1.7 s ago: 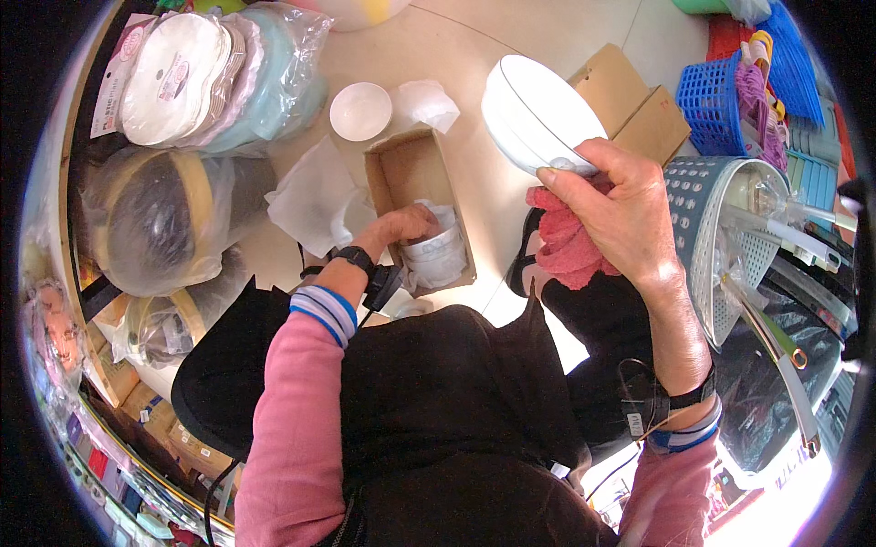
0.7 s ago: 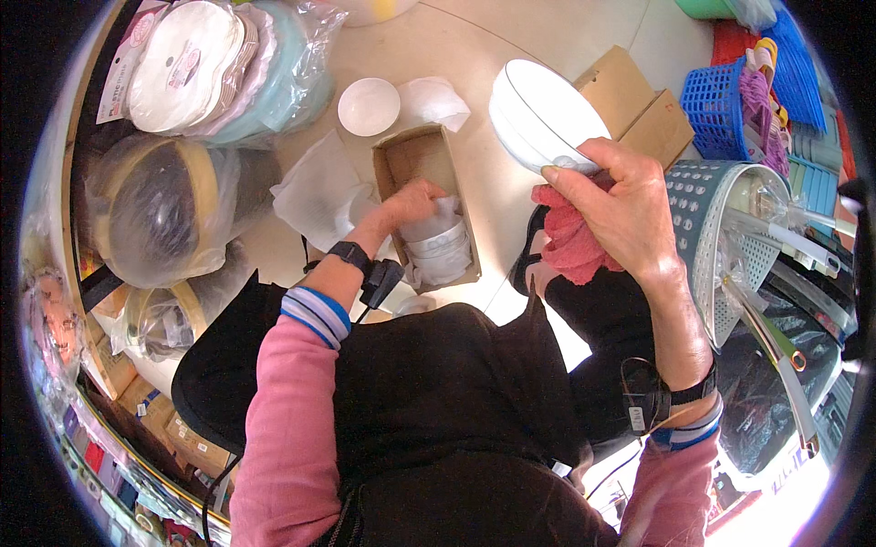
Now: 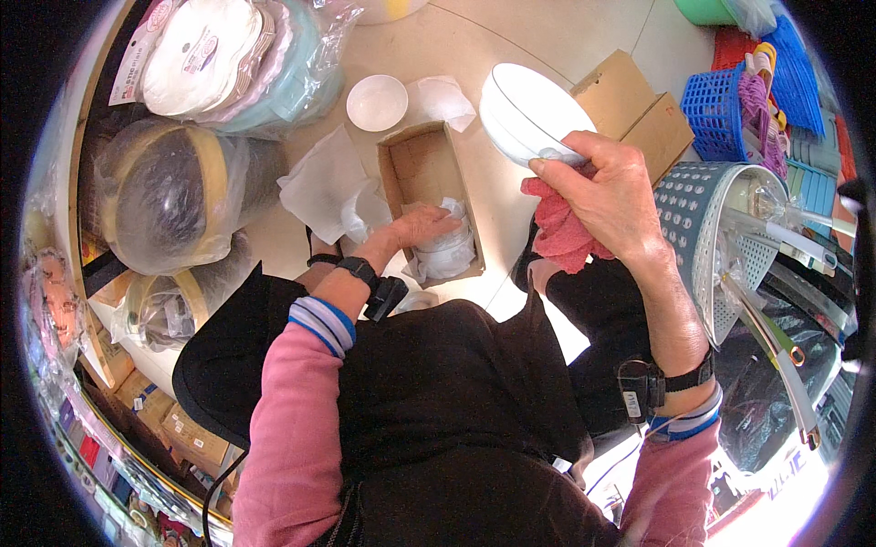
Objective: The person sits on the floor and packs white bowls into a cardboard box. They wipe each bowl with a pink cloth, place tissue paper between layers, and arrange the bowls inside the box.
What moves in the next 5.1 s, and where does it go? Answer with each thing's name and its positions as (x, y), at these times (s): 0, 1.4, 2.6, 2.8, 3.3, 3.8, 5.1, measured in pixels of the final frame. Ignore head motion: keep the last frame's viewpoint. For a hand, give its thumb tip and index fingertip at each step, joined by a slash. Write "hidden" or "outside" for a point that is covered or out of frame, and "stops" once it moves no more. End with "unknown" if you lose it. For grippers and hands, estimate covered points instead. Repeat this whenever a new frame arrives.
pink cloth: (563, 226) (457, 234) (478, 252) (480, 255) (478, 254) (595, 107) (555, 200)
white bowl: (534, 116) (416, 195) (429, 229) (430, 228) (431, 228) (438, 224) (438, 224)
white bowl: (376, 103) (376, 103) (376, 103) (376, 103) (376, 103) (376, 103) (393, 85)
left hand: (453, 225)/(449, 222) (452, 248)/(448, 237) (401, 222)/(403, 203) (403, 223)/(405, 201) (403, 213)/(405, 194) (362, 175)/(359, 159) (390, 105)/(380, 101)
right hand: (542, 163)/(544, 158) (424, 206)/(430, 200) (445, 238)/(448, 233) (449, 240)/(448, 236) (448, 232)/(435, 215) (656, 43)/(609, 31) (540, 138)/(518, 119)

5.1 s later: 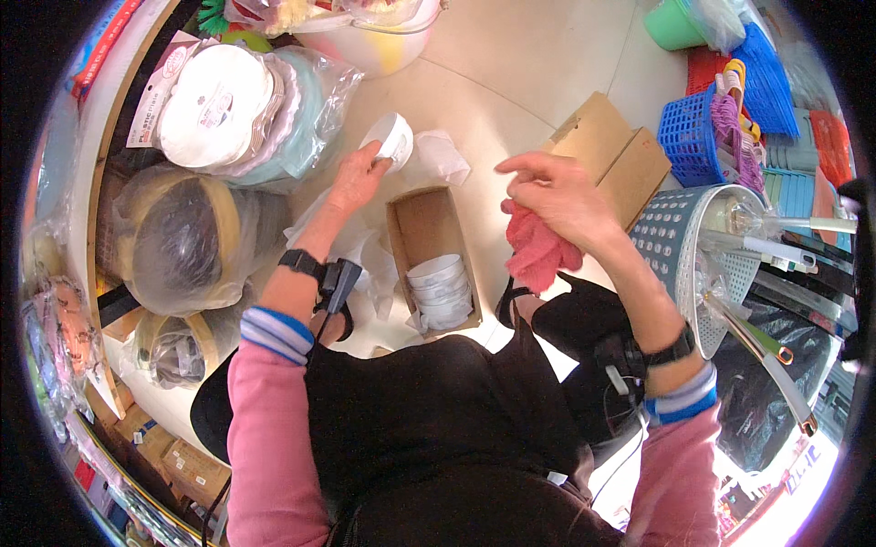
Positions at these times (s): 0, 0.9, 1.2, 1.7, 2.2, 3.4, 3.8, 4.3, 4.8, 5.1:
pink cloth: (539, 248) (484, 194) (494, 229) (513, 212) (495, 258) (480, 277) (537, 220) (584, 202) stops
white bowl: (390, 142) (362, 154) (359, 168) (352, 196) (410, 229) (437, 257) (437, 260) (440, 269) stops
small white tissue sheet: (439, 157) (441, 143) (428, 146) (410, 210) (429, 266) hidden hidden hidden hidden hidden
left hand: (387, 161)/(378, 158) (360, 179)/(355, 172) (359, 185)/(354, 178) (365, 211)/(354, 208) (424, 255)/(419, 242) (437, 271)/(447, 259) (434, 270)/(446, 262) (439, 280)/(447, 265) (438, 297)/(443, 253) (438, 293)/(440, 249)
right hand: (524, 193)/(504, 176) (474, 160)/(470, 140) (470, 193)/(456, 180) (460, 240)/(460, 233) (455, 273)/(457, 270) (464, 244)/(464, 239) (544, 146)/(528, 135) (614, 120)/(579, 110) (629, 126)/(595, 113) (630, 118)/(597, 110)

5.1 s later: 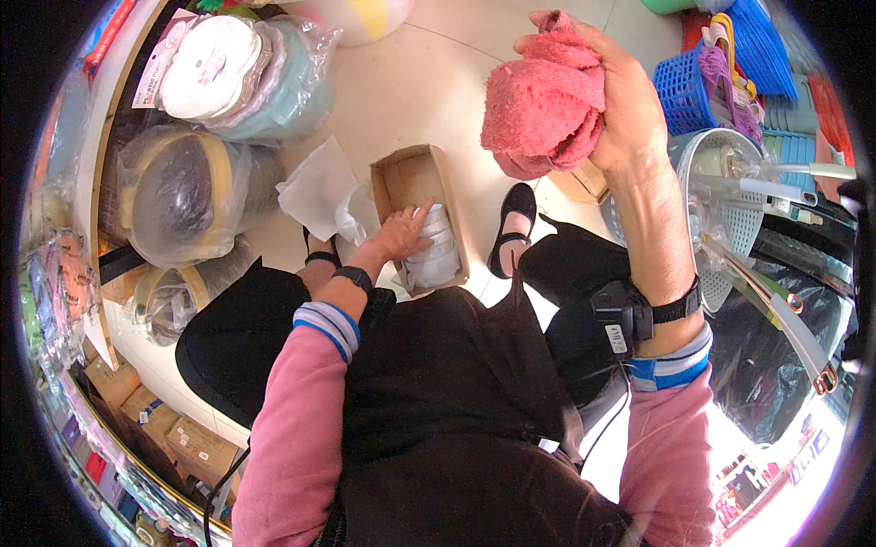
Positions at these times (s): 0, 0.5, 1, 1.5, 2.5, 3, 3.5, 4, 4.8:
pink cloth: (545, 104) (535, 111) (531, 111) (509, 225) (479, 282) (465, 238) (450, 169) (448, 151) (455, 134)
white bowl: (434, 228) (434, 228) (434, 228) (434, 228) (425, 234) (413, 177) (399, 114) (399, 93) (393, 84)
white bowl: (431, 215) (431, 215) (431, 215) (431, 215) (422, 220) (411, 163) (397, 100) (400, 81) (398, 72)
large white tissue sheets: (324, 191) (324, 191) (324, 191) (324, 191) (324, 191) (324, 191) (324, 191) (324, 191) (334, 215)
lidless cardboard box of bowls: (420, 219) (420, 219) (420, 219) (420, 219) (422, 221) (416, 165) (403, 97) (403, 82) (396, 77)
left hand: (428, 244)/(430, 201) (424, 243)/(420, 202) (410, 222)/(407, 196) (391, 214)/(390, 192) (390, 248)/(388, 229) (377, 191)/(374, 171) (365, 124)/(359, 110) (343, 166)/(333, 150) (371, 233)/(365, 204)
right hand: (571, 23)/(541, 22) (572, 32)/(538, 26) (570, 27)/(545, 25) (481, 180)/(481, 182) (458, 252)/(463, 244) (448, 199)/(447, 197) (433, 132)/(437, 134) (429, 120)/(429, 122) (429, 92)/(434, 104)

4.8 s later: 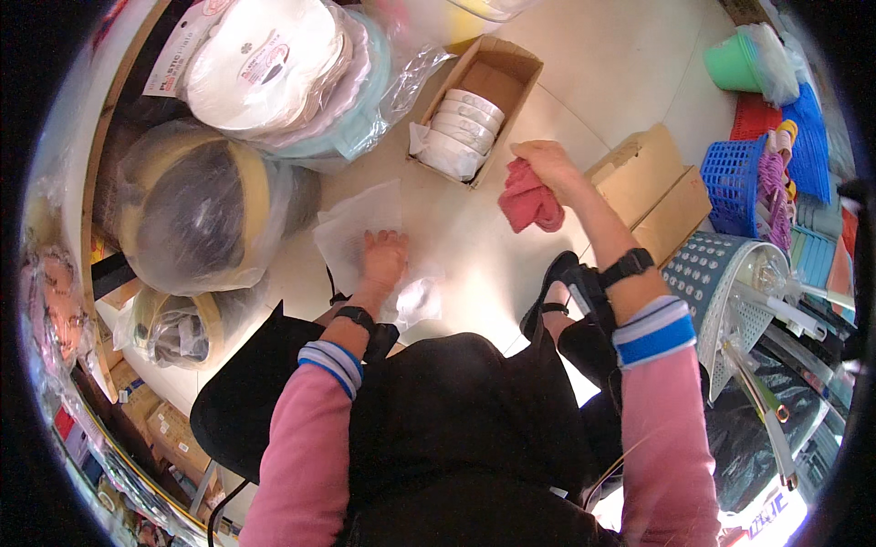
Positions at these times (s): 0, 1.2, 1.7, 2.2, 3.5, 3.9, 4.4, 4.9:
pink cloth: (528, 198) (692, 296) (702, 300) (710, 279) (712, 283) (706, 280) (709, 278) (744, 271)
large white tissue sheets: (370, 246) (427, 305) (412, 300) (502, 80) (512, 75) (481, 80) (471, 78) (496, 77)
left hand: (406, 270)/(403, 236) (404, 273)/(411, 240) (399, 268)/(400, 257) (431, 104)/(440, 88) (501, 78)/(507, 67) (481, 110)/(470, 108) (484, 91)/(465, 93) (535, 139)/(535, 131)
right hand: (511, 144)/(511, 157) (748, 231)/(705, 196) (752, 227)/(722, 215) (746, 213)/(717, 196) (730, 221)/(700, 209) (724, 218)/(693, 209) (729, 216)/(697, 209) (784, 272)/(774, 239)

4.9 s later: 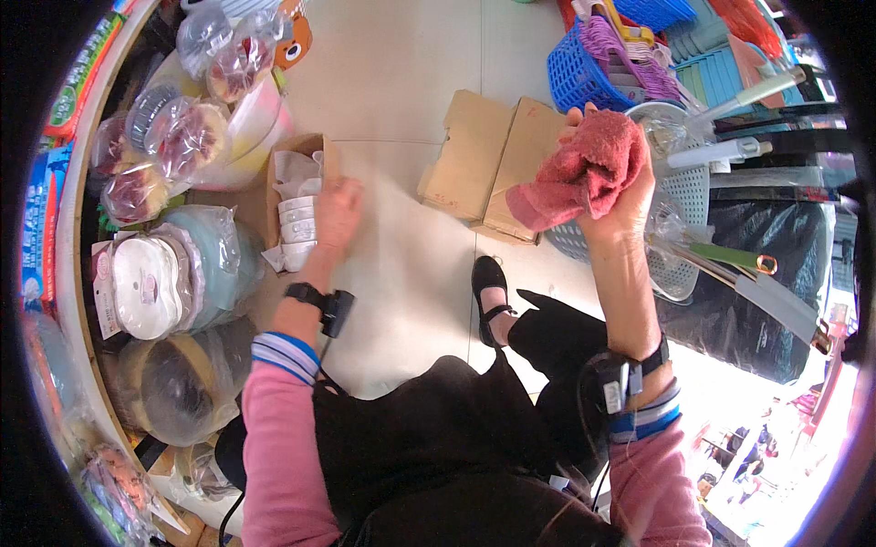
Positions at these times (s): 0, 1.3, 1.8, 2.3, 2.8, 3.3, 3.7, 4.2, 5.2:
pink cloth: (582, 170) (592, 190) (594, 190) (580, 191) (581, 189) (563, 199) (610, 265) (586, 270) (551, 251)
cardboard box with flap lid: (467, 155) (479, 152) (469, 148) (462, 148) (434, 194) (415, 291) (430, 330) (428, 306) (432, 315)
left hand: (358, 194)/(354, 188) (438, 184)/(433, 177) (445, 189)/(426, 183) (427, 191)/(420, 188) (391, 244)/(391, 238) (381, 331)/(375, 315) (448, 358)/(465, 330) (443, 354)/(443, 339) (390, 372)/(390, 354)
right hand: (633, 130)/(592, 110) (635, 140)/(606, 128) (633, 135)/(601, 124) (617, 129)/(583, 122) (618, 128)/(586, 120) (606, 139)/(571, 132) (662, 207)/(636, 203) (629, 214)/(610, 212) (593, 189)/(575, 190)

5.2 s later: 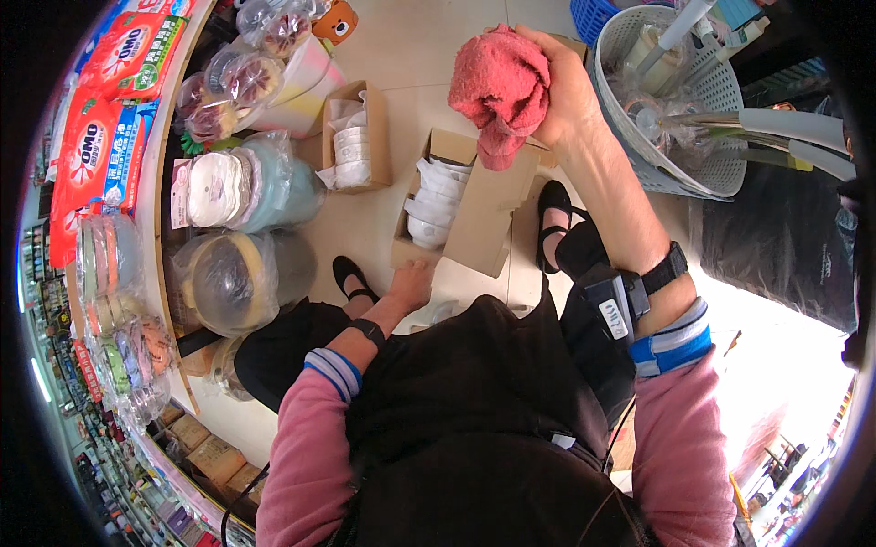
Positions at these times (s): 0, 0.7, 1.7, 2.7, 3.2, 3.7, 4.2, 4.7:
pink cloth: (500, 93) (476, 92) (498, 86) (491, 83) (455, 89) (468, 107) (493, 118) (484, 117)
cardboard box with flap lid: (443, 202) (434, 190) (441, 157) (433, 138) (434, 188) (446, 190) (466, 215) (480, 239)
left hand: (427, 288)/(429, 272) (409, 226)/(405, 216) (455, 159)/(468, 133) (412, 155)/(410, 139) (405, 215)/(406, 207) (426, 226)/(423, 206) (433, 240)/(436, 224) (450, 232)/(445, 216)
right hand: (519, 34)/(497, 35) (490, 29)/(465, 36) (515, 29)/(490, 37) (507, 22)/(481, 30) (469, 26)/(451, 36) (482, 45)/(461, 52) (510, 53)/(487, 61) (499, 52)/(477, 61)

